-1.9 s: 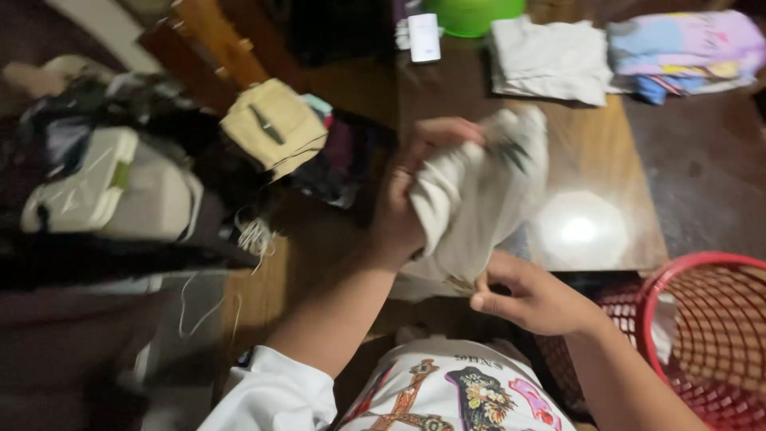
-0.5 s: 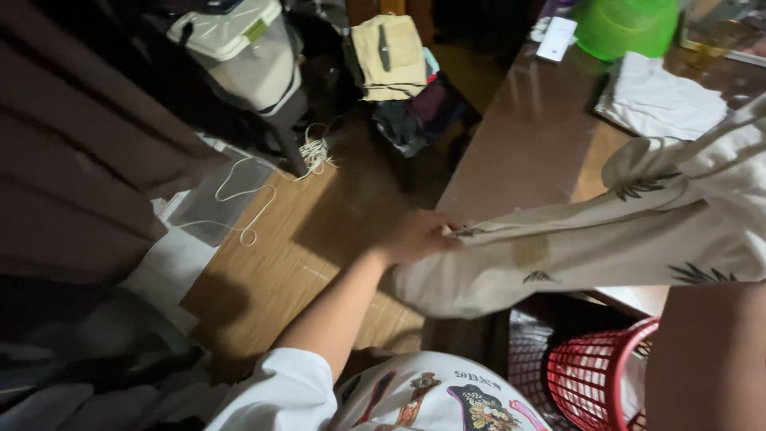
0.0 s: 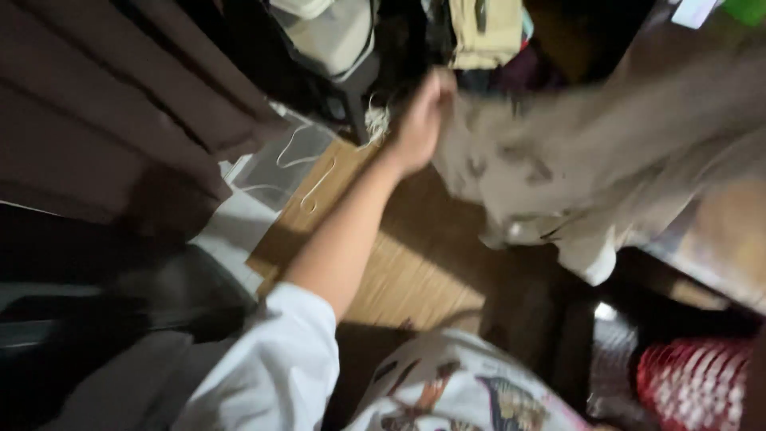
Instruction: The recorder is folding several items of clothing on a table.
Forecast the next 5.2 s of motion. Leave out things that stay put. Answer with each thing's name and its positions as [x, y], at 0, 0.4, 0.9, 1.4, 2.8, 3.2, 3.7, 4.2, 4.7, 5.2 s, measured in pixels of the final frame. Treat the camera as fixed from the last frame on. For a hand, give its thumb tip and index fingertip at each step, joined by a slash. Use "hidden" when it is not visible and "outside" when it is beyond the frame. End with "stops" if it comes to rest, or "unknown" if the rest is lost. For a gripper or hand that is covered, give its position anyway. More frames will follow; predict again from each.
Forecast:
cream pineapple-print shirt: [586, 162] [568, 125] [488, 124] [424, 177] [578, 135] [600, 71] [595, 27] outside outside [508, 36]
left hand: [448, 91]/[456, 87] [488, 71]/[488, 84] outside/[527, 0] [313, 57]/[311, 51] [503, 99]/[506, 102] [597, 73]/[607, 20] [499, 1]/outside outside outside [430, 19]/[440, 12]

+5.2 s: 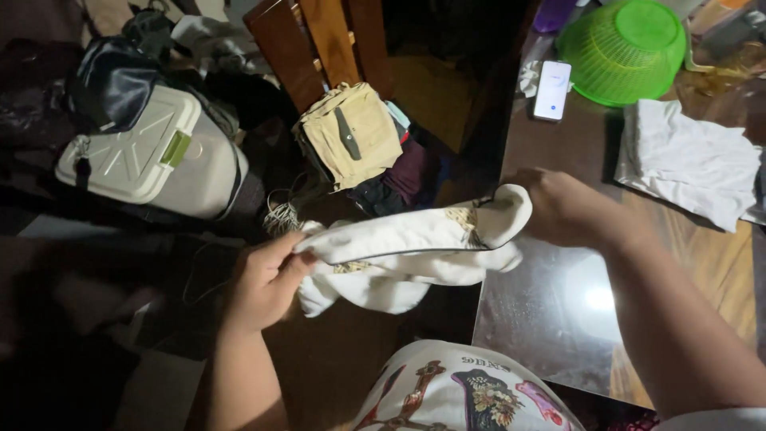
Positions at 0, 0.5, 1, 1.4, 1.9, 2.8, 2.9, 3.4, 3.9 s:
cream pineapple-print shirt: [407, 249] [394, 236] [434, 254] [387, 271] [392, 236] [292, 305] [297, 292] [391, 224] [526, 252]
left hand: [316, 260]/[325, 244] [335, 251]/[287, 231] [366, 339]/[351, 313] [300, 292]/[301, 237] [269, 266]/[266, 252] [103, 304]/[138, 299] [106, 299]/[133, 291] [367, 339]/[371, 301] [595, 363]/[609, 351]
right hand: [510, 228]/[490, 196] [507, 191]/[513, 168] [486, 156]/[508, 134] [484, 170]/[494, 156] [483, 178]/[469, 160] [373, 259]/[365, 259] [402, 222]/[396, 223] [501, 107]/[485, 104] [631, 179]/[620, 176]

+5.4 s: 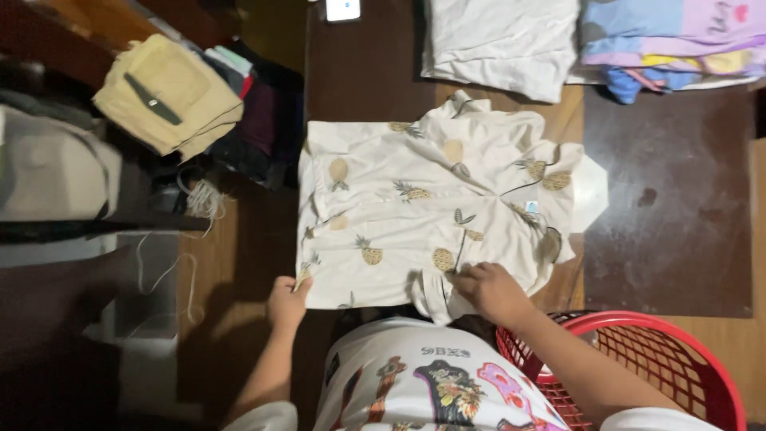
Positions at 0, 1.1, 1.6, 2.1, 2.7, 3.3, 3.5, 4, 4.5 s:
cream pineapple-print shirt: [431, 215] [444, 203] [447, 209] [451, 192] [442, 195] [448, 186] [448, 186] [436, 197] [431, 201]
left hand: [311, 280]/[295, 284] [410, 125]/[399, 107] [455, 86]/[455, 91] [463, 56]/[462, 31] [317, 121]/[310, 122] [473, 62]/[457, 55] [444, 65]/[436, 53] [408, 146]/[417, 122] [304, 104]/[301, 105]
right hand: [465, 295]/[458, 284] [498, 132]/[500, 124] [508, 80]/[504, 78] [528, 67]/[536, 56] [526, 37]/[547, 24] [532, 30]/[532, 16] [540, 46]/[545, 30] [516, 158]/[503, 132] [519, 95]/[522, 92]

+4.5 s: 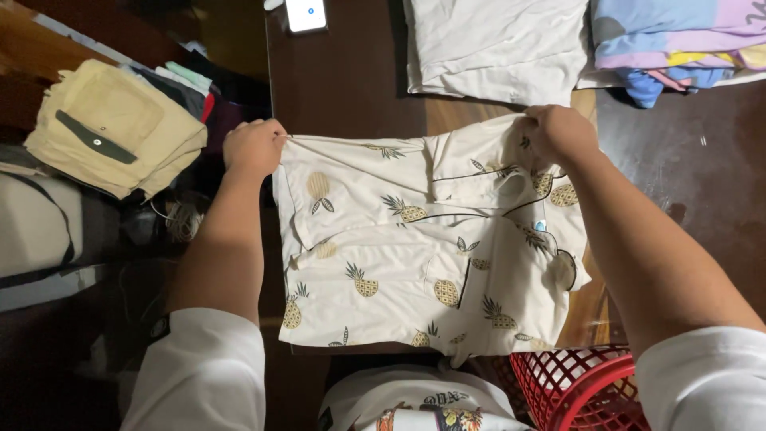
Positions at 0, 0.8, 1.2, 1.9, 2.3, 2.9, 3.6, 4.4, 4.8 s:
cream pineapple-print shirt: [429, 239] [431, 258] [427, 268] [428, 250] [417, 246] [426, 245] [443, 222] [412, 227] [426, 233]
left hand: [284, 136]/[280, 137] [274, 198]/[270, 194] [293, 254]/[293, 249] [446, 354]/[457, 351] [451, 281]/[439, 268] [305, 312]/[306, 303] [320, 201]/[286, 181] [297, 245]/[273, 241] [390, 255]/[383, 225]
right hand: [522, 121]/[526, 116] [566, 201]/[554, 177] [525, 267]/[524, 241] [483, 345]/[490, 335] [532, 307]/[527, 302] [510, 311]/[498, 298] [513, 218]/[531, 188] [370, 243]/[372, 208] [451, 219]/[418, 203]

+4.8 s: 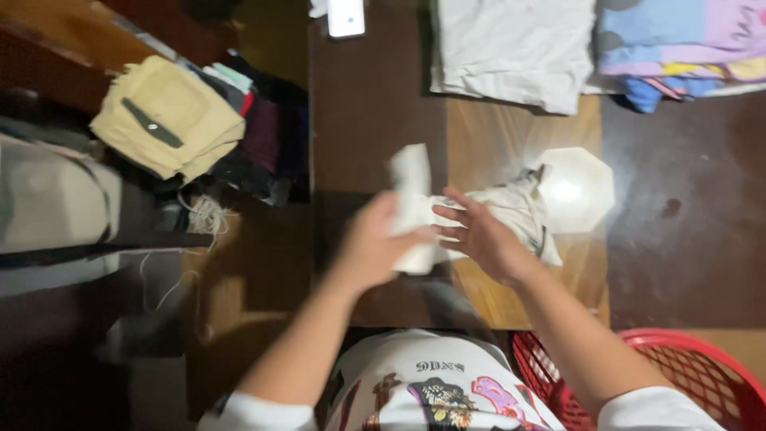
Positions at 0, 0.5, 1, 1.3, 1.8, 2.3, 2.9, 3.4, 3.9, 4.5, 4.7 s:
cream pineapple-print shirt: [461, 218] [474, 220] [657, 222] [743, 121] [765, 18] stops
white T-shirt with maroon trim: [586, 377] [586, 377] [586, 377] [586, 377] [586, 377] [586, 377] [548, 358] outside [483, 292] [331, 220] [347, 205]
left hand: [428, 237]/[420, 210] [428, 221]/[405, 209] [592, 269]/[630, 272] [585, 141]/[630, 141] [590, 129]/[623, 120] [544, 307]/[555, 298] [594, 365]/[618, 342] outside/[646, 348] [468, 307]/[459, 267] [334, 231]/[333, 185] [334, 228]/[330, 184]
right hand: [484, 206]/[449, 195] [527, 233]/[527, 233] [713, 236]/[657, 189] outside [736, 147]/[676, 134] [580, 316]/[570, 314] [551, 341]/[557, 348] [667, 412]/[670, 390] outside [335, 236]/[347, 200] [379, 223]/[384, 205]

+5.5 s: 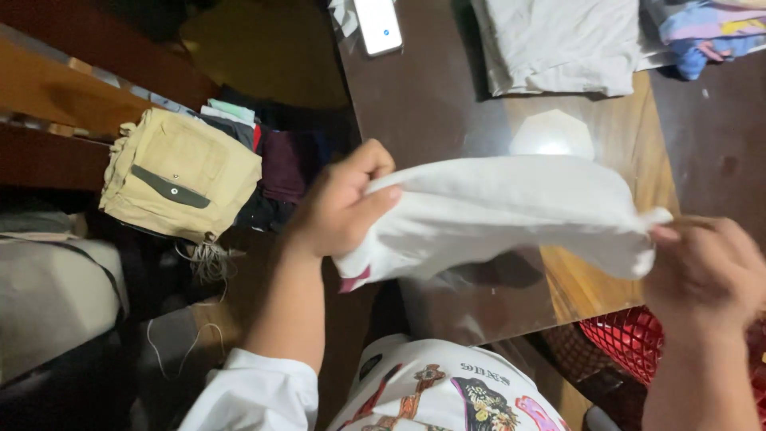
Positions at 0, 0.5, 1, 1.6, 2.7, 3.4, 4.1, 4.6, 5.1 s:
white T-shirt with maroon trim: [503, 215] [487, 300] outside outside outside outside [580, 245] [536, 249] [536, 249]
left hand: [395, 192]/[378, 186] [532, 358]/[516, 337] [613, 373]/[597, 336] outside outside [385, 165]/[355, 134] [490, 244]/[476, 210] [386, 291]/[354, 274] [427, 180]/[410, 150]
right hand: [666, 233]/[665, 249] [512, 323]/[511, 297] [611, 352]/[630, 312] outside outside [572, 403]/[579, 391] [589, 319]/[596, 272] [556, 334]/[541, 293] [566, 269]/[582, 233]

